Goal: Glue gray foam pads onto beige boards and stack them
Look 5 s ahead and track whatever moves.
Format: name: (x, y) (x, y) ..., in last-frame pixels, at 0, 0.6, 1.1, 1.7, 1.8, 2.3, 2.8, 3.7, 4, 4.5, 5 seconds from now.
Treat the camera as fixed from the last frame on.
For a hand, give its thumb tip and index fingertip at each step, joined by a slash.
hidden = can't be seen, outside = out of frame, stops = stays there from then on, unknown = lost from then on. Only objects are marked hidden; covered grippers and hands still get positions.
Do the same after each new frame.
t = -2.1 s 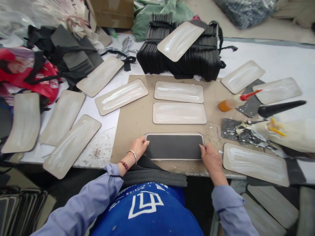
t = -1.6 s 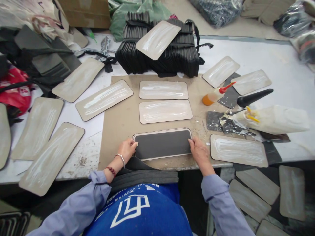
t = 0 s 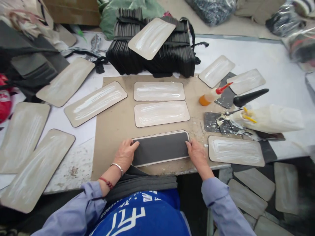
gray foam pad: (161, 147) (161, 148) (162, 148) (162, 148) (161, 148) (163, 148) (157, 150) (157, 149) (157, 150) (157, 149) (153, 148)
beige board: (161, 148) (161, 148) (161, 148) (161, 148) (161, 148) (161, 149) (157, 150) (156, 149) (157, 150) (157, 149) (153, 148)
left hand: (132, 148)/(138, 146) (144, 157)/(141, 146) (142, 158)/(142, 145) (141, 158)/(142, 146) (141, 157)/(142, 146) (124, 155)/(126, 151) (128, 153)/(126, 152) (129, 153)/(127, 152) (129, 153)/(127, 153) (125, 154)/(126, 151) (117, 159)/(118, 155)
right hand: (187, 143)/(189, 146) (188, 143)/(189, 146) (193, 143)/(194, 143) (196, 139)/(193, 140) (197, 140)/(196, 141) (185, 142)/(191, 143) (182, 140)/(188, 142) (182, 139)/(187, 144) (183, 138)/(187, 144) (183, 140)/(186, 140) (145, 173)/(144, 175)

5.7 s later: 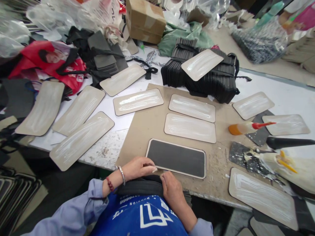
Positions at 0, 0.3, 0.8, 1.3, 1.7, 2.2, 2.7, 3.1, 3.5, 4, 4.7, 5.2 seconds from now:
gray foam pad: hidden hidden hidden hidden (155, 180) (160, 167) (186, 135) (187, 129) stops
left hand: (155, 167)/(155, 168) (164, 131)/(162, 128) (159, 128)/(160, 127) (146, 163)/(147, 161) (147, 181)/(153, 170) (147, 156)/(149, 159) (165, 129)/(162, 129) (164, 125)/(161, 129) (163, 126)/(161, 130) (163, 126)/(161, 130) (162, 127)/(159, 126) (161, 126)/(159, 126)
right hand: (162, 177)/(161, 182) (207, 143)/(207, 141) (211, 143)/(210, 141) (163, 177)/(160, 179) (165, 178)/(168, 186) (175, 175)/(175, 178) (211, 138)/(214, 146) (207, 131)/(211, 136) (206, 131)/(210, 136) (207, 131)/(209, 136) (212, 133)/(212, 136) (208, 134)/(210, 137)

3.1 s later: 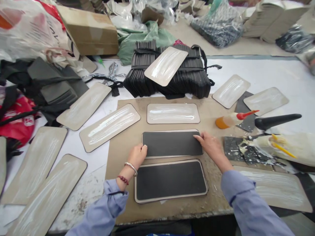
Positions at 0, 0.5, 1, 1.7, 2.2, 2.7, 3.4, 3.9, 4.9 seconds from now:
beige board: (172, 144) (172, 144) (172, 144) (172, 144) (172, 143) (171, 143) (172, 143) (167, 148) (174, 188)
gray foam pad: (172, 144) (172, 143) (171, 143) (172, 143) (172, 143) (171, 143) (172, 143) (167, 148) (174, 188)
left hand: (145, 146)/(143, 153) (145, 147)/(144, 153) (146, 147)/(144, 153) (145, 147)/(142, 147) (144, 147)/(141, 147) (143, 147)/(141, 147) (143, 147)/(139, 144) (133, 139)/(134, 136) (139, 181)/(133, 188)
right hand: (195, 136)/(200, 139) (194, 135)/(199, 138) (195, 135)/(199, 138) (201, 135)/(201, 137) (197, 138)/(200, 139) (196, 138)/(199, 140) (198, 136)/(202, 138) (189, 148)/(196, 149) (203, 176)/(207, 176)

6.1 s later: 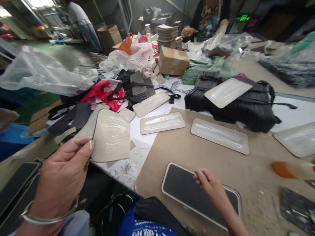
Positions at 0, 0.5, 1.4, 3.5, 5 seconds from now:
beige board: (109, 136) (192, 145) (202, 196) stops
stack of gray foam pads: (157, 213) (157, 213) (157, 213) (119, 165) (122, 165)
left hand: (96, 143)/(94, 137) (188, 134)/(181, 130) (166, 180)/(166, 184) (106, 171)/(98, 165) (172, 170)/(169, 175)
right hand: (197, 171)/(195, 176) (222, 167)/(212, 166) (249, 224)/(248, 229) unknown

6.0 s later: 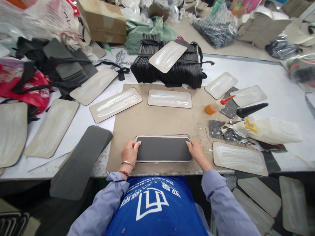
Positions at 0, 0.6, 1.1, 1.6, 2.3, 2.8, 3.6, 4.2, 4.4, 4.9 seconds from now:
beige board: (240, 159) (240, 159) (240, 159) (240, 159) (240, 159) (240, 159) (244, 159) (246, 160) (230, 156) (204, 151)
left hand: (138, 143)/(136, 147) (133, 145)/(134, 145) (153, 152)/(153, 140) (161, 155)/(164, 144) (166, 160)/(170, 150) (164, 157)/(169, 149) (168, 156)/(168, 141) (143, 143)/(143, 137) (165, 158)/(167, 153) (182, 154)/(181, 158)
right hand: (187, 142)/(189, 146) (187, 143)/(189, 146) (186, 143)/(188, 146) (185, 143)/(188, 147) (185, 144)/(188, 148) (212, 157)/(216, 157) (213, 158)/(215, 158) (221, 158)/(221, 161) (211, 158)/(212, 161) (184, 164)/(182, 166)

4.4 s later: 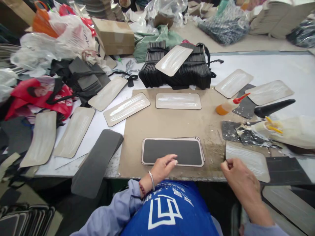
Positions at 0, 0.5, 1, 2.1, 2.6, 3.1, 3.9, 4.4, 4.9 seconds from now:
beige board: (249, 161) (215, 155) (209, 158) (171, 153) (172, 153) (179, 153) (175, 153) stops
gray foam pad: hidden hidden hidden hidden hidden hidden (89, 165) (43, 174) (127, 154)
left hand: (174, 161)/(176, 156) (192, 157)/(191, 162) (193, 156)/(191, 159) (142, 148)/(143, 152) (141, 148)/(143, 152) (117, 158)/(115, 153) (93, 173)/(96, 168) unknown
right hand: (226, 163)/(227, 166) (195, 168)/(192, 170) (241, 154)/(238, 152) (199, 153)/(202, 156) (200, 152)/(202, 155) (195, 146)/(198, 147) (97, 165)/(103, 164) (86, 169)/(79, 155) (174, 137)/(167, 135)

